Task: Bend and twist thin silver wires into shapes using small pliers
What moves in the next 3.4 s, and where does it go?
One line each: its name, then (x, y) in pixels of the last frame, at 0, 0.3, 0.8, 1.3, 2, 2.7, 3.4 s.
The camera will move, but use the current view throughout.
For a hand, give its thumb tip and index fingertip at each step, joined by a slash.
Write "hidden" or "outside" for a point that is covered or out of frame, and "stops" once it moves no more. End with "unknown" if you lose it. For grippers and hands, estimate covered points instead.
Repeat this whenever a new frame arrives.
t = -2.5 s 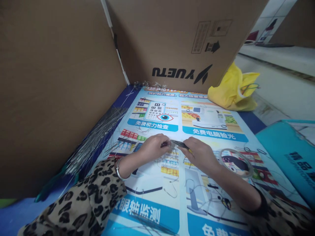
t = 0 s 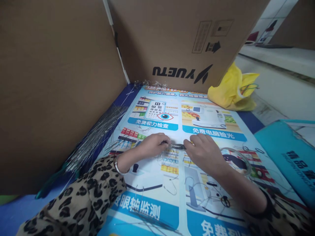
bent silver wire piece: (169, 145) (169, 145) (169, 145) (170, 145) (167, 151) (168, 152) (166, 154)
left hand: (166, 145)/(170, 146) (166, 145)/(170, 147) (167, 146)/(171, 145) (174, 148)/(174, 138) (172, 144)/(170, 146) (173, 145)/(171, 148) (171, 145)/(171, 148)

